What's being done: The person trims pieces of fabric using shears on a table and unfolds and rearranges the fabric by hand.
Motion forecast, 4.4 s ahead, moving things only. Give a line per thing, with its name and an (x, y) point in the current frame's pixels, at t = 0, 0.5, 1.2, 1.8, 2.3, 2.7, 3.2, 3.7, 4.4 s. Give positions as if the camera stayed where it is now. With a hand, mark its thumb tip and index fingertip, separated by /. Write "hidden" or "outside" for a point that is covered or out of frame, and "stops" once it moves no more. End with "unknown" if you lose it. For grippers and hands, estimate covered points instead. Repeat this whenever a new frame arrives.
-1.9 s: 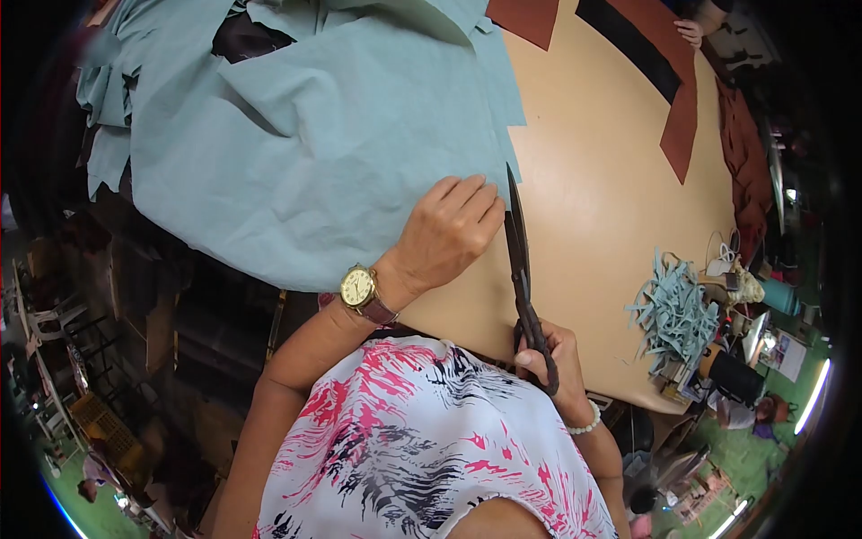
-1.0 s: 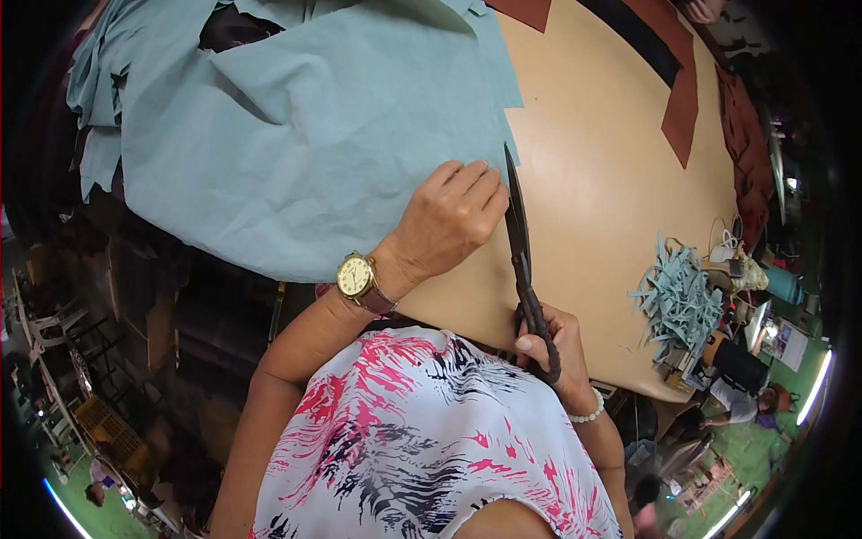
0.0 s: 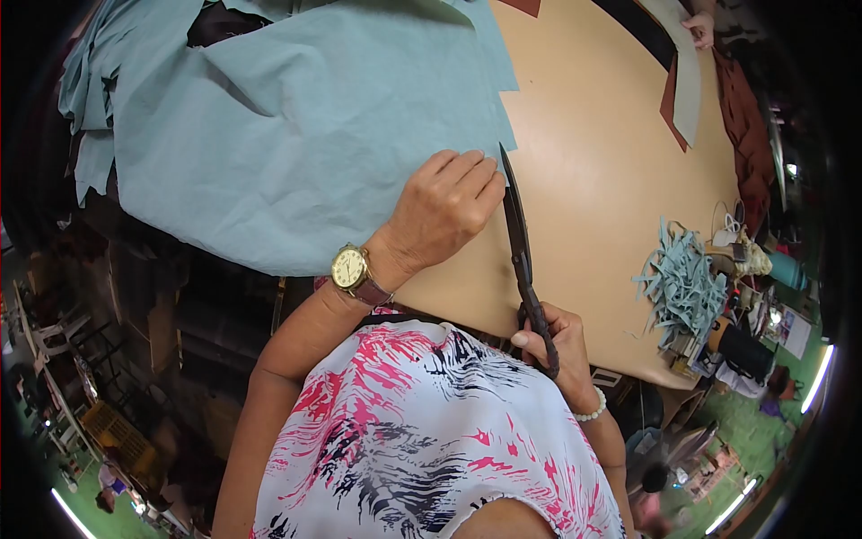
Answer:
large black shears: (521, 261) (521, 253) (515, 252) (514, 254) (513, 247) (514, 238) stops
large light blue fabric sheet: (317, 132) (312, 134) (310, 141) (311, 142) (311, 142) (312, 145) (313, 144) (314, 144) (331, 106)
left hand: (487, 191)/(493, 177) (485, 204)/(496, 189) (488, 218)/(498, 203) (486, 218)/(496, 204) (486, 223)/(497, 208) (486, 235)/(499, 218) (484, 235)/(496, 219) (484, 234)/(494, 219) outside
right hand: (507, 335)/(532, 340) (509, 328)/(527, 329) (504, 316)/(513, 322) (499, 317)/(510, 324) (502, 316)/(513, 319) (505, 294)/(510, 302) (502, 293)/(506, 302) (499, 291)/(505, 300) (509, 284)/(516, 311)

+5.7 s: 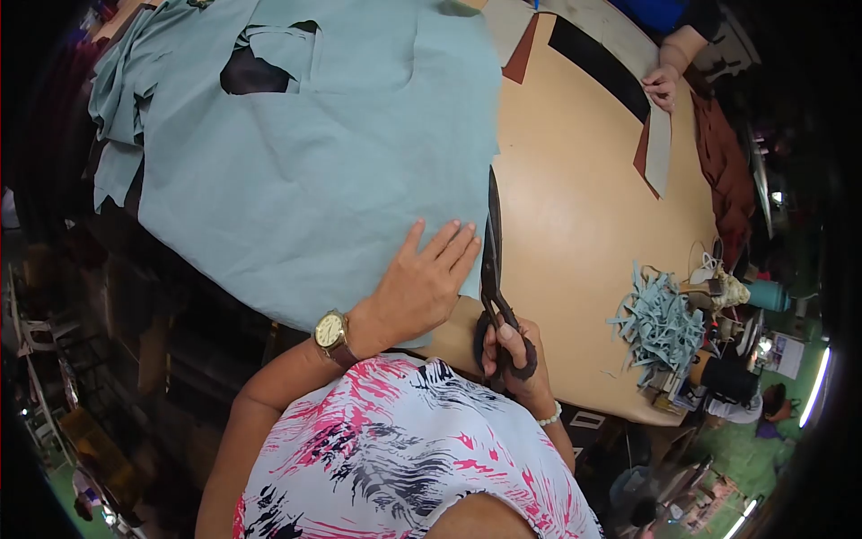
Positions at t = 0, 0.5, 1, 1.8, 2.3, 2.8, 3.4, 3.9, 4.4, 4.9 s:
large black shears: (492, 275) (488, 284) (494, 316) (495, 317) (494, 319) (494, 322) (496, 314) stops
large light blue fabric sheet: (330, 175) (322, 176) (342, 201) (345, 207) (346, 211) (349, 211) (347, 218) (345, 206) (334, 188) (344, 198)
left hand: (443, 284)/(473, 238) (446, 249)/(466, 237) (462, 296)/(482, 281) unknown
right hand: (497, 326)/(492, 343) (504, 337)/(490, 353) (492, 380)/(490, 390) (494, 375)/(487, 383) (489, 373)/(483, 379) (480, 374)/(481, 385) (499, 364)/(489, 372) (500, 366)/(490, 378) stops

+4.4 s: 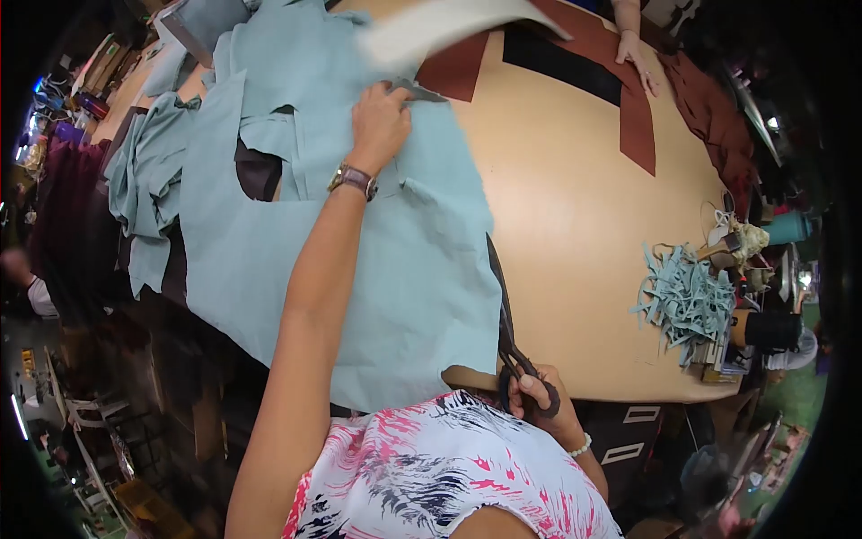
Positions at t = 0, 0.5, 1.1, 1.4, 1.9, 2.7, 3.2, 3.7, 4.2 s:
left hand: (407, 110)/(403, 95) (430, 209)/(414, 169) (393, 225)/(383, 199) (394, 237)/(395, 204) (471, 297)/(465, 237) unknown

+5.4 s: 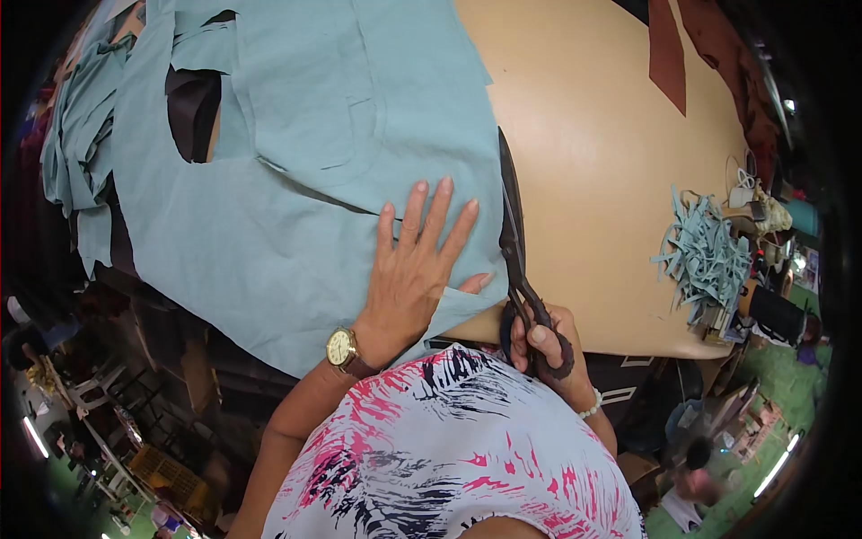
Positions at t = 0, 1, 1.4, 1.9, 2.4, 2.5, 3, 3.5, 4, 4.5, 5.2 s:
large black shears: (515, 256) (517, 265) (519, 249) (515, 229) (516, 231) (515, 232) (511, 236) (513, 227) (518, 221) stops
left hand: (479, 274)/(472, 202) (479, 283)/(471, 211) (455, 274)/(466, 218) (466, 289)/(467, 220) unknown
right hand: (529, 329)/(519, 338) (515, 332)/(517, 339) (541, 324)/(531, 333) (539, 297)/(531, 311) (528, 295)/(525, 306) (527, 294)/(525, 307) (513, 292)/(516, 307) (529, 295)/(522, 309) (547, 285)/(535, 303) (539, 283)/(534, 297) (532, 283)/(533, 300)

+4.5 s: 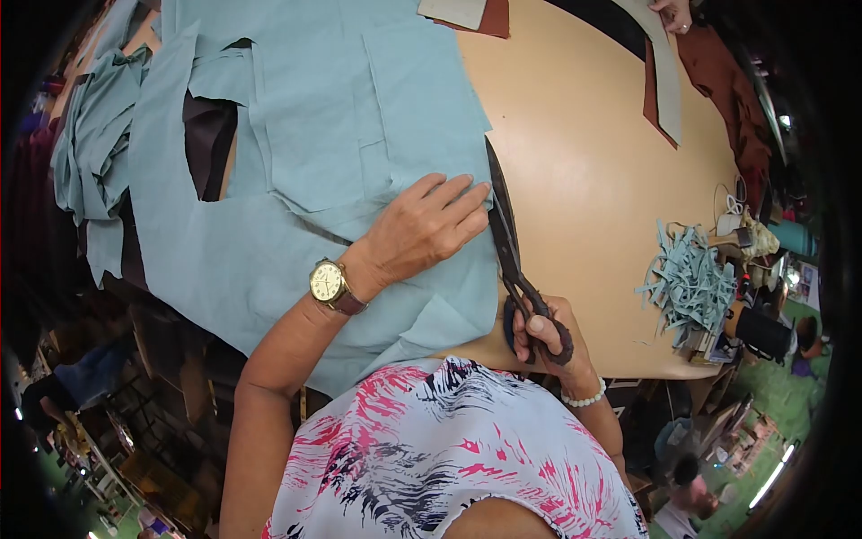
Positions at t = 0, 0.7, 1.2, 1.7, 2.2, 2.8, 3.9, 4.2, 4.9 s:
large black shears: (508, 256) (507, 257) (508, 262) (508, 264) (502, 252) (499, 260) (528, 268) (538, 270) (539, 279)
large light blue fabric sheet: (312, 236) (311, 236) (314, 237) (312, 237) (310, 238) (310, 240) (330, 232) (331, 268) (351, 307)
left hand: (467, 221)/(468, 215) (468, 225)/(466, 219) (467, 224)/(466, 219) (466, 226)/(467, 220) (468, 247)/(468, 243) (466, 242)/(457, 224) (478, 56)/outside (492, 102)/outside (522, 170)/outside
right hand: (525, 317)/(522, 328) (519, 317)/(520, 331) (511, 322)/(518, 331) (511, 326)/(519, 337) (512, 307)/(507, 318) (499, 310)/(503, 324) (529, 393)/(515, 358) (535, 404)/(515, 356) (519, 397)/(511, 363)

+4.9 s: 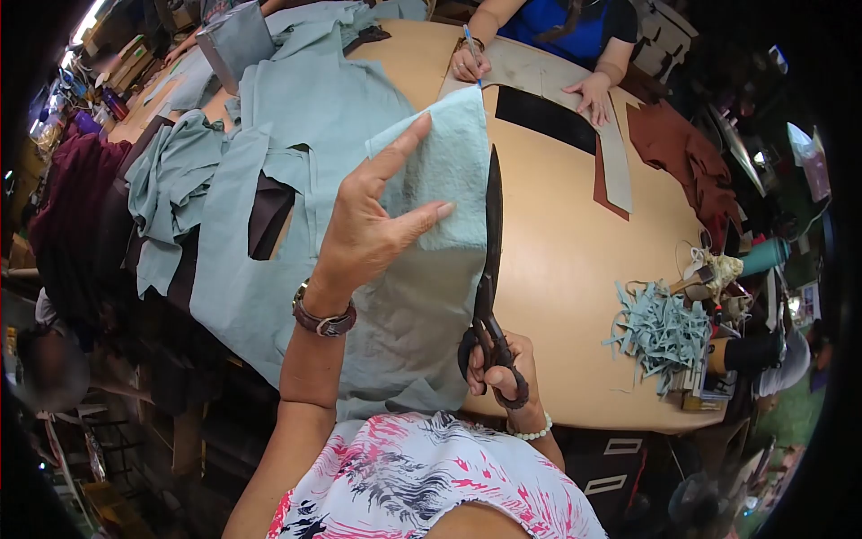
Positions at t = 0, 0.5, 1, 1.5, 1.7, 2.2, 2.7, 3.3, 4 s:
large black shears: (485, 294) (488, 296) (489, 296) (488, 290) (490, 290) (488, 293) (488, 292) (492, 275) (493, 280)
large light blue fabric sheet: (372, 269) (377, 270) (379, 269) (383, 273) (385, 273) (385, 275) (386, 277) (386, 281) (393, 283)
left hand: (447, 209)/(425, 121) (451, 207)/(431, 122) (452, 216)/(436, 127) (449, 241)/(433, 148) (449, 243)/(431, 149) unknown
right hand: (478, 375)/(476, 366) (474, 370)/(479, 368) (472, 376)/(481, 367) (471, 373)/(474, 359) (468, 372)/(471, 356) (464, 368)/(469, 356) (465, 368)/(472, 361) (465, 353)/(469, 341) (459, 345)/(470, 344)

